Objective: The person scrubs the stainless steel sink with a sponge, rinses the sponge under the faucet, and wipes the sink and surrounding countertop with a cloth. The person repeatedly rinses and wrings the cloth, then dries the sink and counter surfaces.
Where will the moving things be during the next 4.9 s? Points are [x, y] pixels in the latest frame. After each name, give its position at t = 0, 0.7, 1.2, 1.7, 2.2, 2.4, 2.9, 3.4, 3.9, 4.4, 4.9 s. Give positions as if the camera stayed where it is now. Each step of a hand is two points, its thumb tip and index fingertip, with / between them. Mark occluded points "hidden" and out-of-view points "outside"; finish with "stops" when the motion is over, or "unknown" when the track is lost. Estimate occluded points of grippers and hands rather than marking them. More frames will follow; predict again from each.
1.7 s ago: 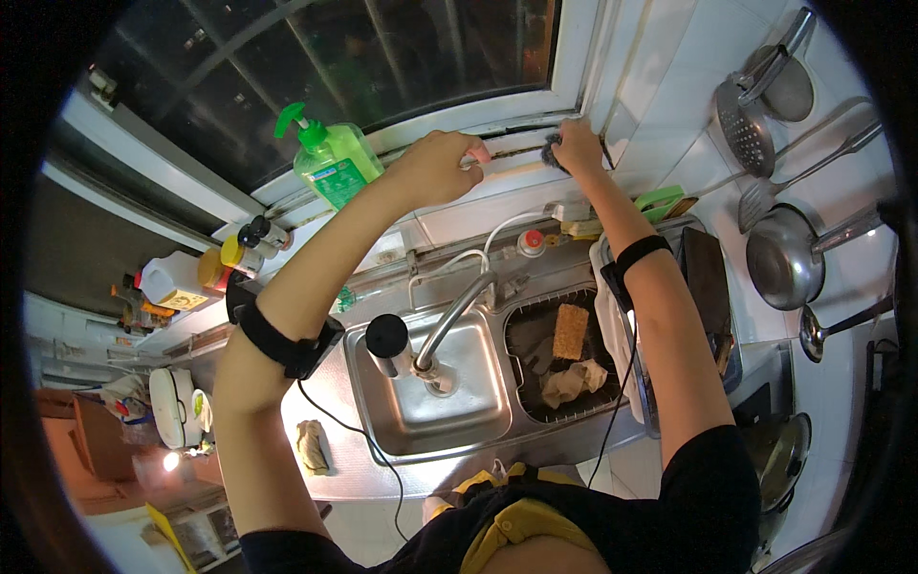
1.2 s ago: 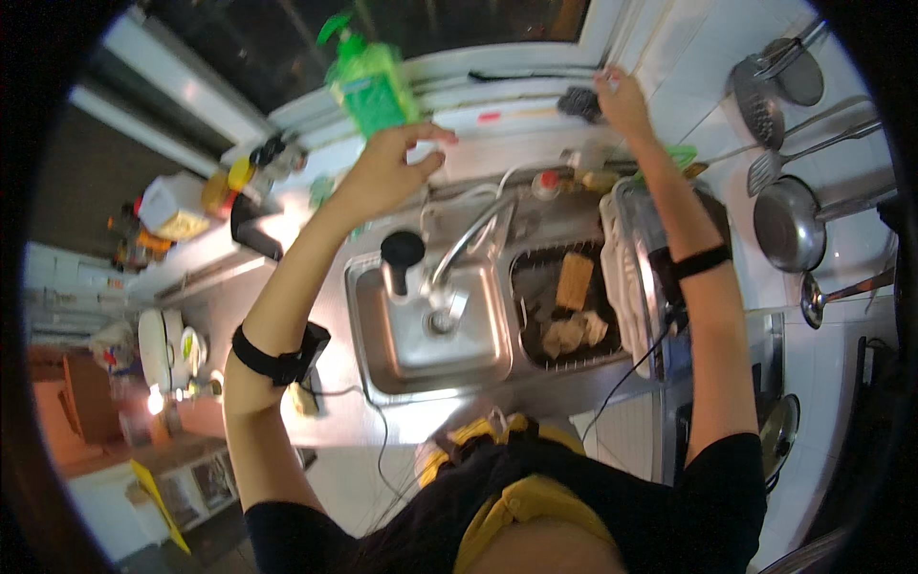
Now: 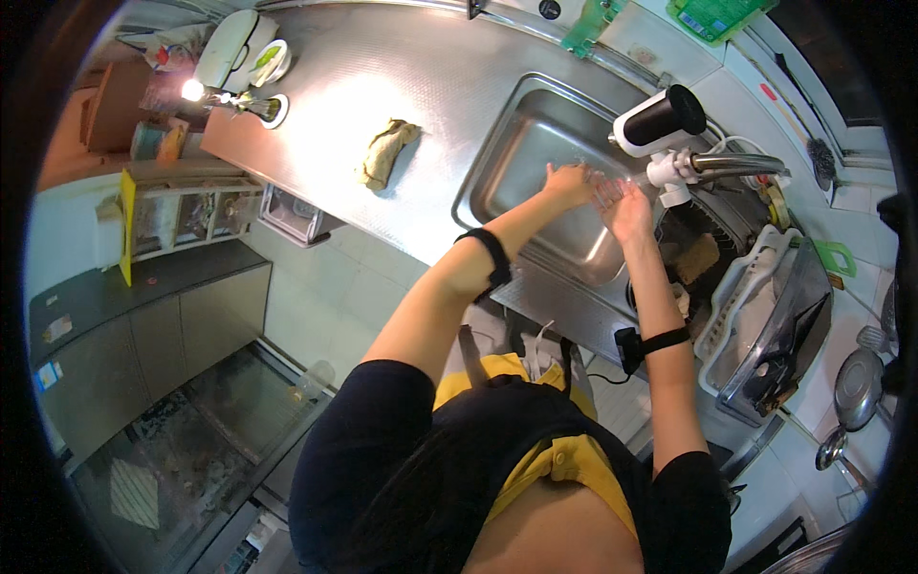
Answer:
yellowish cleaning cloth: [386, 154] [386, 154] [393, 143] [417, 153] [499, 198] [521, 188] [521, 190] [281, 164] [310, 130] [457, 142] [369, 61]
left hand: [600, 181]/[591, 173] [495, 197]/[493, 174] [399, 168]/[376, 142] [411, 172]/[414, 160] [503, 235]/[508, 225] [517, 220]/[504, 202] [523, 223]/[506, 200] [296, 164]/[297, 153] [328, 162]/[323, 136] [459, 185]/[474, 156] [383, 111]/[374, 79]
right hand: [628, 177]/[611, 172] [721, 191]/[739, 193] [693, 196]/[718, 193] [509, 224]/[526, 199] [511, 165]/[520, 161] [526, 158]/[530, 168] [526, 158]/[529, 169] [382, 154]/[393, 144] [334, 172]/[325, 144] [452, 197]/[476, 164] [376, 107]/[369, 82]

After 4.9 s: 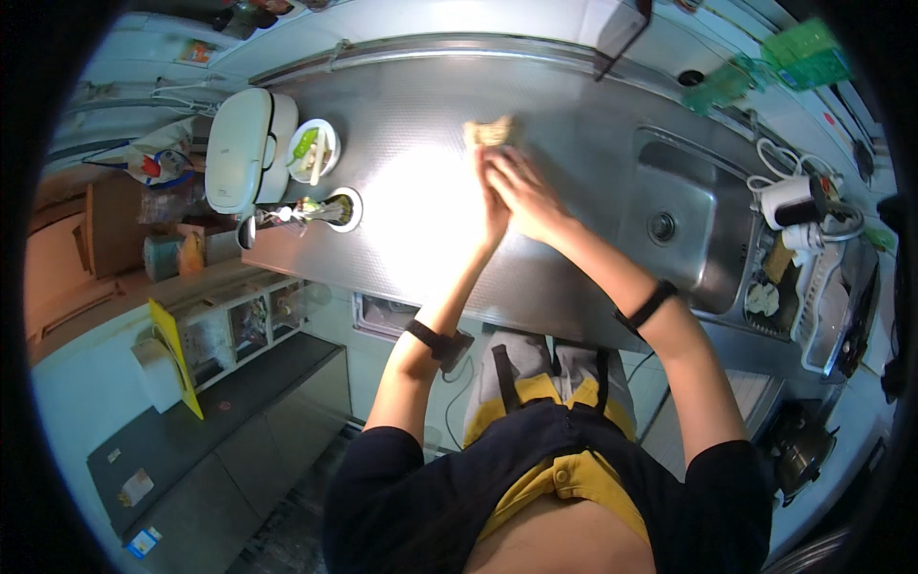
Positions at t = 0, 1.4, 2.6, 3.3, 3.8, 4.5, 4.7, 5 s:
yellowish cleaning cloth: [489, 142] [634, 130] [677, 210] [674, 162] [684, 163] [728, 205] [740, 227] [715, 298]
left hand: [514, 199]/[491, 161] [652, 143]/[656, 110] [668, 207]/[667, 200] [613, 216]/[601, 176] stops
right hand: [505, 196]/[489, 167] [655, 146]/[657, 118] [687, 202]/[686, 198] [659, 162]/[670, 154] [695, 192]/[688, 169] [743, 229]/[736, 210] [737, 247]/[737, 238] [712, 302]/[715, 299]

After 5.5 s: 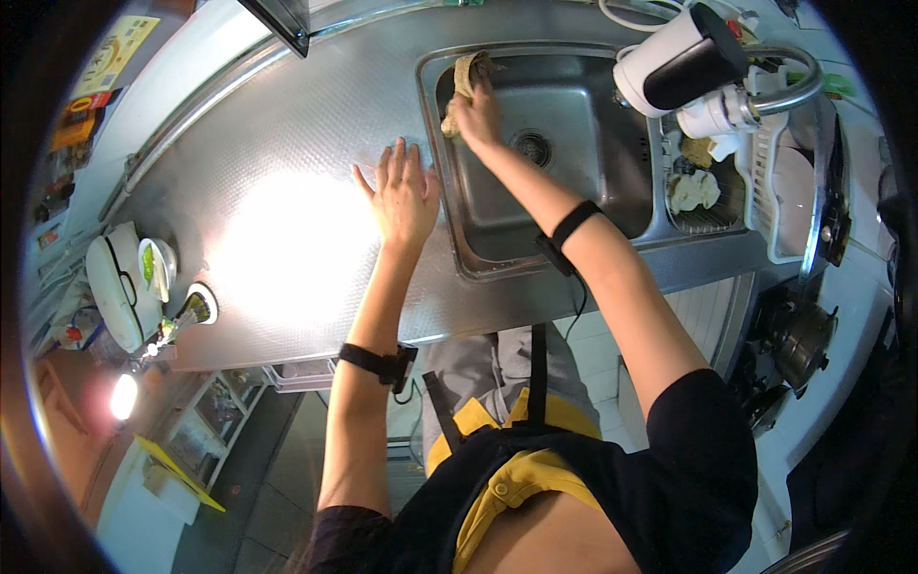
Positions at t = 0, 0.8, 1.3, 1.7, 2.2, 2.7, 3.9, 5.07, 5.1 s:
yellowish cleaning cloth: [463, 89] [424, 75] [477, 242] [541, 233] [629, 239] [532, 267] [482, 274] [456, 122] [458, 120]
left hand: [428, 174]/[412, 147] [421, 184]/[411, 150] [450, 244]/[461, 239] [498, 260]/[508, 253] [504, 248]/[530, 216] [424, 285]/[438, 251] [469, 291]/[448, 254] [439, 211]/[438, 179] [438, 211]/[438, 179]
right hand: [459, 100]/[462, 81] [434, 97]/[427, 88] [475, 240]/[460, 237] [530, 257]/[523, 254] [631, 266]/[623, 244] [512, 296]/[512, 265] [508, 301]/[486, 284] [451, 110]/[446, 100] [453, 105]/[446, 100]

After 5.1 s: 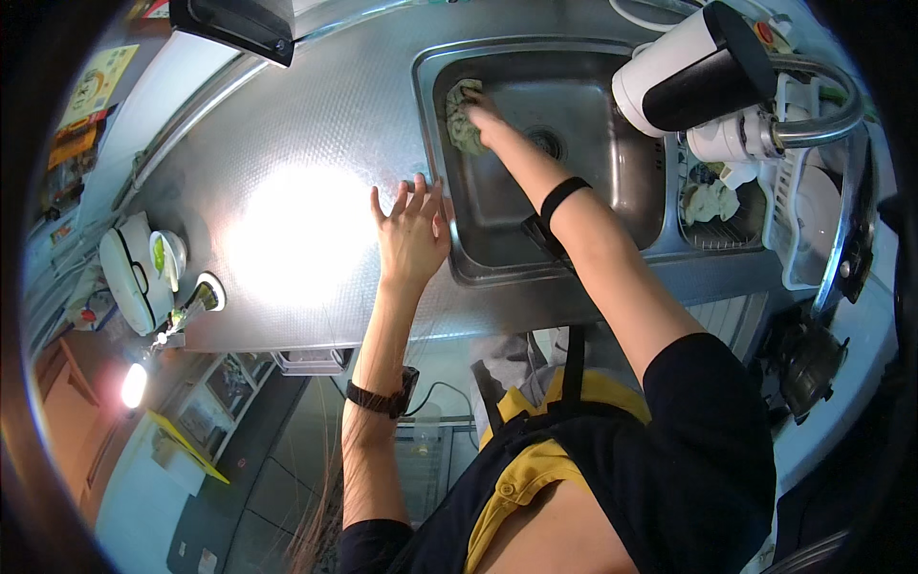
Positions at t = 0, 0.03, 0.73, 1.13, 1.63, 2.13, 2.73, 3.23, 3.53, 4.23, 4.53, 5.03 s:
yellowish cleaning cloth: [463, 116] [465, 114] [586, 106] [535, 65] [617, 84] [617, 200] [489, 164] [541, 86] [590, 100] [488, 120] [522, 191] [562, 135]
right hand: [459, 104]/[454, 94] [460, 99]/[453, 94] [593, 86]/[583, 83] [545, 94]/[537, 85] [608, 95]/[606, 86] [607, 199]/[597, 174] [487, 164]/[474, 144] [555, 98]/[532, 85] [594, 106]/[587, 91] [504, 136]/[489, 125] [533, 196]/[517, 194] [571, 146]/[568, 117]

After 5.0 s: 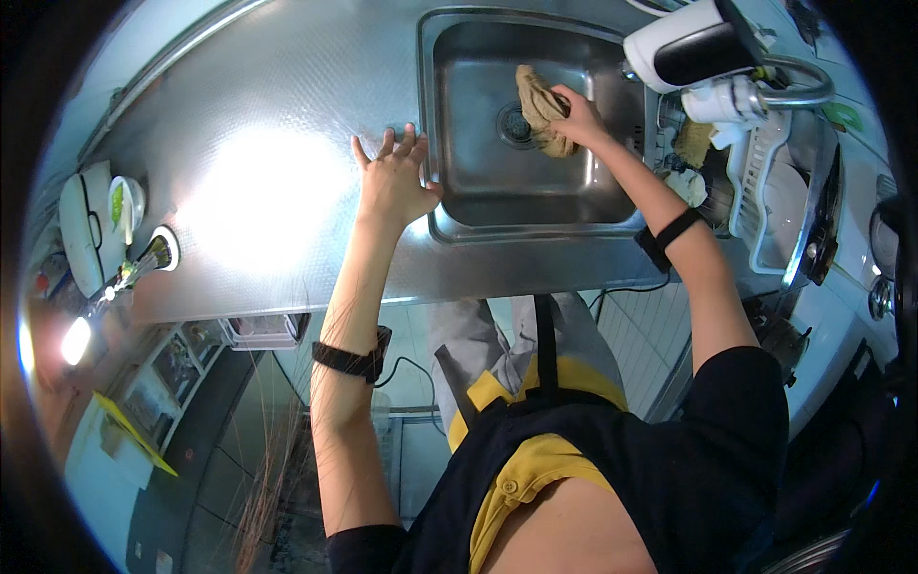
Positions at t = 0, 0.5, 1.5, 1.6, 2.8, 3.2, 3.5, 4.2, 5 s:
yellowish cleaning cloth: [544, 112] [590, 143] [582, 106] [603, 120] [624, 109] [616, 126] [593, 130] [582, 101] [611, 91]
left hand: [423, 185]/[419, 135] [591, 159]/[589, 158] [585, 89]/[576, 85] [601, 100]/[593, 96] [613, 94]/[607, 90] [614, 82]/[612, 81] [600, 84]/[594, 81] [604, 78]/[609, 81] [607, 77]/[609, 80]
right hand: [552, 123]/[552, 96] [614, 144]/[598, 135] [709, 61]/[708, 43] [709, 65]/[706, 45] [619, 148]/[612, 102] [629, 96]/[637, 77] [621, 90]/[627, 71] [629, 84]/[641, 71] [624, 85]/[636, 64]

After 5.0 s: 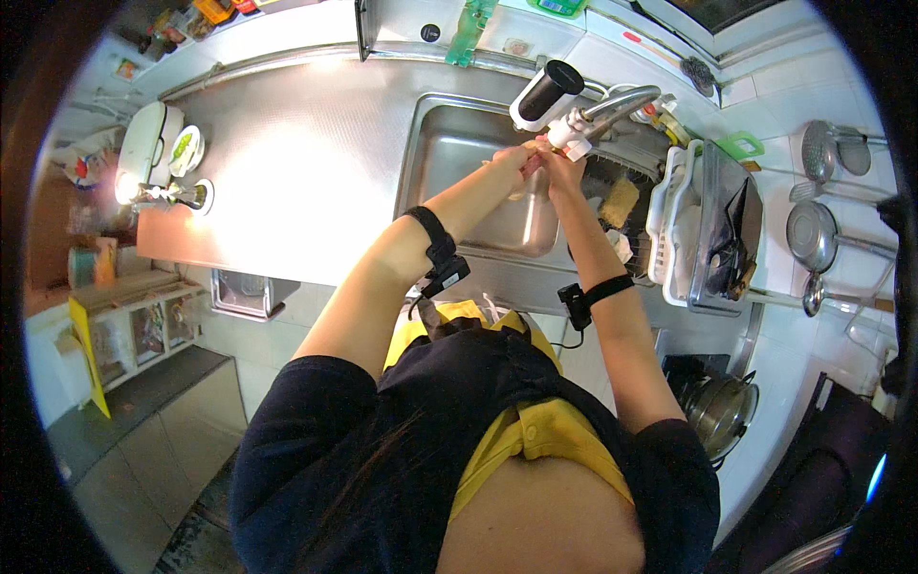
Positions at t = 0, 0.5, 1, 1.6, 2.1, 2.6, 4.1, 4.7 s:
yellowish cleaning cloth: [532, 152] [522, 176] [518, 173] [516, 175] [520, 177] [523, 171] [505, 157] [500, 155]
left hand: [533, 145]/[533, 147] [533, 162]/[532, 145] [532, 161]/[534, 151] [525, 147]/[520, 154] [537, 149]/[531, 151] [524, 153]/[518, 148] [525, 160]/[521, 163] [525, 156]/[520, 160]
right hand: [537, 145]/[548, 132] [536, 142]/[547, 129] [536, 138]/[555, 130] [524, 174]/[534, 152] [520, 163]/[523, 159] [522, 173]/[527, 163] [513, 138]/[507, 136] [511, 146]/[505, 143]

